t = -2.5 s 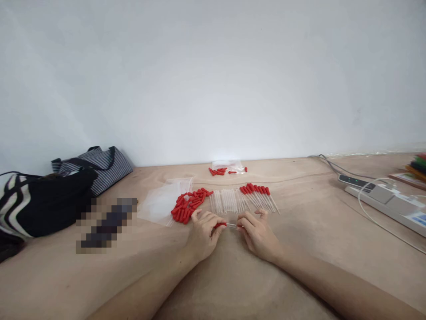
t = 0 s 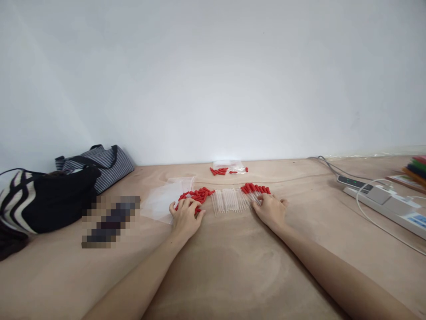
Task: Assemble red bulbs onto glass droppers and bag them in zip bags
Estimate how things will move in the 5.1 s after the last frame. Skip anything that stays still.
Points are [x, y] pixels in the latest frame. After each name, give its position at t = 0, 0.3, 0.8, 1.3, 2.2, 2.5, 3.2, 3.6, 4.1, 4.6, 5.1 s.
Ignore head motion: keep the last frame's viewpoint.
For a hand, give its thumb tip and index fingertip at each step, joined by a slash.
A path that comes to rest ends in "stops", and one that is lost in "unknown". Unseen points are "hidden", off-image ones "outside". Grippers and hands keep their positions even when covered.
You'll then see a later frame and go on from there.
red rubber bulb: hidden hidden hidden [192, 212] [190, 211] [221, 228] [225, 224] [223, 224] [225, 230] stops
clear glass dropper tube: hidden hidden hidden [240, 224] [242, 222] [243, 217] [238, 223] [234, 226] [236, 230] stops
left hand: [202, 210]/[201, 209] [201, 210]/[201, 211] [200, 209]/[202, 212] [199, 216]/[197, 209] [190, 212]/[192, 212] [222, 230]/[223, 230] [227, 225]/[228, 228] [224, 224]/[226, 228] [226, 230]/[227, 234] [227, 232]/[228, 237] [228, 233]/[226, 238]
right hand: [256, 200]/[258, 202] [249, 200]/[250, 202] [249, 198]/[250, 203] [251, 224]/[252, 227] [247, 222]/[248, 226] [251, 217]/[251, 221] [246, 224]/[242, 227] [243, 231]/[237, 233] [248, 232]/[238, 233] [245, 232]/[244, 237] [239, 230]/[240, 240]

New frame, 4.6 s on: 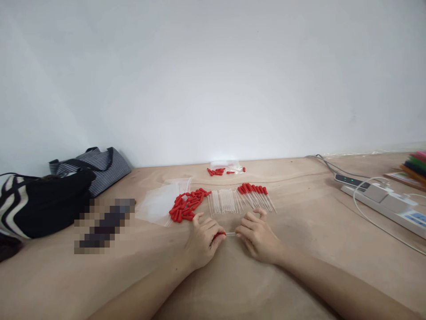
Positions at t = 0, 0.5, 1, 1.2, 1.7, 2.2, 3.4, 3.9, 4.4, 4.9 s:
red rubber bulb: [222, 234] [220, 234] [219, 230] [219, 231] [240, 189] hidden hidden hidden hidden hidden
clear glass dropper tube: [232, 234] [230, 234] [230, 230] [232, 231] [246, 198] hidden hidden hidden hidden hidden
red rubber bulb: hidden hidden hidden hidden hidden [188, 213] [206, 219] [222, 231] stops
clear glass dropper tube: hidden hidden hidden hidden hidden hidden [241, 227] [233, 231] stops
left hand: [223, 234]/[224, 239] [224, 235]/[222, 240] [222, 232]/[221, 233] [223, 234]/[224, 232] [198, 213]/[198, 208] [195, 216]/[192, 209] [208, 221]/[209, 220] [222, 234]/[228, 231] [223, 230]/[226, 231] [225, 231]/[229, 229]
right hand: [241, 234]/[240, 239] [235, 232]/[236, 242] [235, 228]/[236, 232] [239, 230]/[239, 233] [247, 196]/[247, 198] [245, 197]/[245, 199] [253, 223]/[256, 227] [237, 234]/[235, 232] [240, 228]/[238, 231] [235, 235]/[231, 233]

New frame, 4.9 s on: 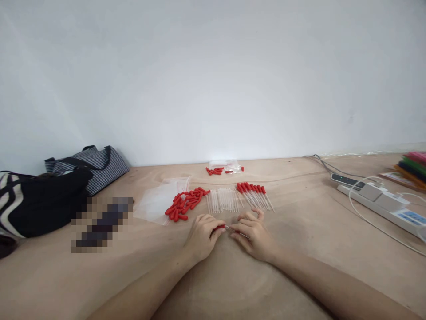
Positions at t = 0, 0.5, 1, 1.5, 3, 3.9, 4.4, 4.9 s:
red rubber bulb: [220, 227] [224, 230] [224, 231] [226, 231] [224, 224] [240, 188] hidden hidden
clear glass dropper tube: [231, 228] [231, 231] [231, 232] [231, 232] [229, 224] [246, 197] hidden hidden
left hand: [223, 229]/[227, 228] [223, 229]/[229, 232] [225, 232]/[229, 235] [228, 229]/[229, 232] [225, 224]/[229, 224] [202, 215]/[203, 207] [195, 208]/[192, 204] [194, 204]/[195, 205]
right hand: [233, 233]/[229, 231] [234, 234]/[229, 235] [238, 232]/[230, 234] [233, 229]/[232, 234] [231, 220]/[229, 225] [243, 195]/[244, 199] [237, 197]/[241, 201] [236, 196]/[240, 197]

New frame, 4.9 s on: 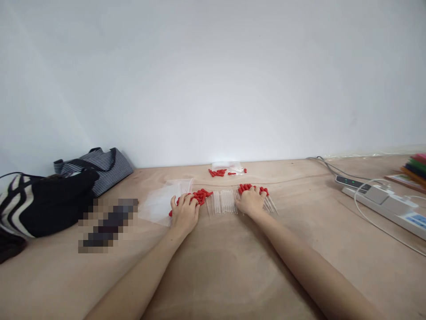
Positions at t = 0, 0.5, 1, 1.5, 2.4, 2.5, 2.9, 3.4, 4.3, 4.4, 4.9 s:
red rubber bulb: hidden [211, 210] [226, 231] [223, 224] [226, 225] [226, 226] [226, 228] [224, 223] [226, 228] stops
clear glass dropper tube: hidden [242, 210] [242, 225] [236, 224] [234, 225] [234, 226] [233, 228] [233, 224] [234, 227] stops
left hand: [198, 205]/[198, 206] [208, 211]/[209, 212] [227, 234]/[230, 227] [224, 225]/[228, 226] [227, 225]/[231, 227] [227, 225]/[231, 227] [227, 225]/[230, 229] [229, 222]/[231, 224] [230, 227]/[232, 227] [230, 227]/[232, 227] [231, 229]/[232, 230]
right hand: [240, 198]/[243, 198] [246, 212]/[247, 215] [246, 229]/[242, 221] [241, 224]/[239, 225] [241, 225]/[236, 227] [241, 225]/[236, 226] [239, 226]/[235, 228] [238, 224]/[235, 229] [238, 225]/[238, 229] [237, 225]/[237, 230] [238, 228]/[235, 234]

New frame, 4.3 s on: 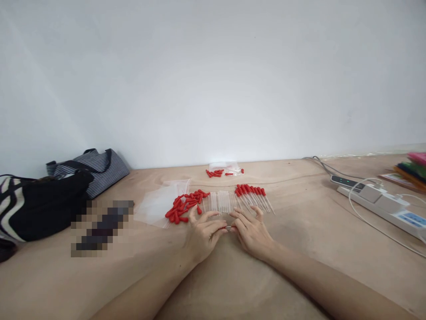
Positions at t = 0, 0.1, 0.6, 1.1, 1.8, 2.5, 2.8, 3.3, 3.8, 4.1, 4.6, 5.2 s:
red rubber bulb: [223, 228] [224, 228] [222, 231] [222, 229] [222, 231] [220, 226] [221, 228] [247, 191] hidden hidden hidden hidden
clear glass dropper tube: [230, 228] [231, 228] [230, 231] [229, 230] [229, 231] [231, 225] [230, 228] [254, 202] hidden hidden hidden hidden
red rubber bulb: hidden hidden hidden hidden hidden hidden hidden hidden hidden [198, 209] [211, 221] [219, 231]
left hand: [227, 228]/[229, 228] [227, 228]/[229, 228] [227, 230]/[228, 231] [226, 230]/[228, 224] [225, 231]/[228, 235] [226, 228]/[226, 226] [225, 228]/[226, 233] [212, 219]/[211, 205] [202, 214]/[199, 210] [202, 210]/[197, 211] [208, 224]/[207, 224] [221, 232]/[224, 232]
right hand: [234, 225]/[234, 229] [234, 226]/[233, 230] [235, 228]/[232, 235] [236, 228]/[230, 232] [233, 229]/[230, 234] [234, 224]/[233, 230] [233, 224]/[234, 233] [251, 202]/[248, 204] [258, 197]/[259, 195] [241, 198]/[243, 203] [242, 199]/[242, 203] [239, 229]/[237, 223]

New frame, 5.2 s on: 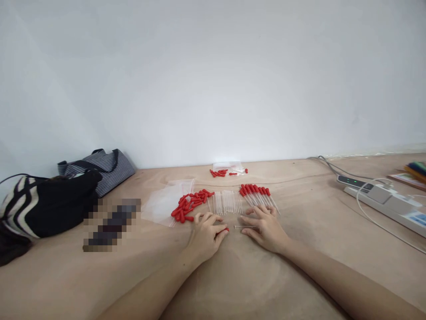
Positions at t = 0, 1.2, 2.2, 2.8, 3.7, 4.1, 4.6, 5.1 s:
red rubber bulb: [224, 229] [225, 227] [228, 232] [252, 192] hidden hidden hidden hidden
clear glass dropper tube: [244, 227] [234, 229] [234, 232] [261, 204] hidden hidden hidden hidden
red rubber bulb: hidden hidden hidden hidden hidden [191, 218] [220, 227] [222, 227]
clear glass dropper tube: hidden hidden hidden hidden hidden hidden [239, 211] [236, 228]
left hand: [227, 230]/[230, 231] [226, 226]/[229, 230] [229, 230]/[230, 235] [211, 216]/[209, 201] [198, 210]/[196, 204] [194, 219]/[193, 215] [218, 229]/[222, 229] [226, 238]/[227, 224]
right hand: [244, 228]/[242, 222] [237, 229]/[235, 233] [237, 228]/[237, 235] [261, 200]/[259, 203] [243, 199]/[246, 203] [240, 196]/[244, 202] [244, 212]/[242, 213] [242, 228]/[240, 231]

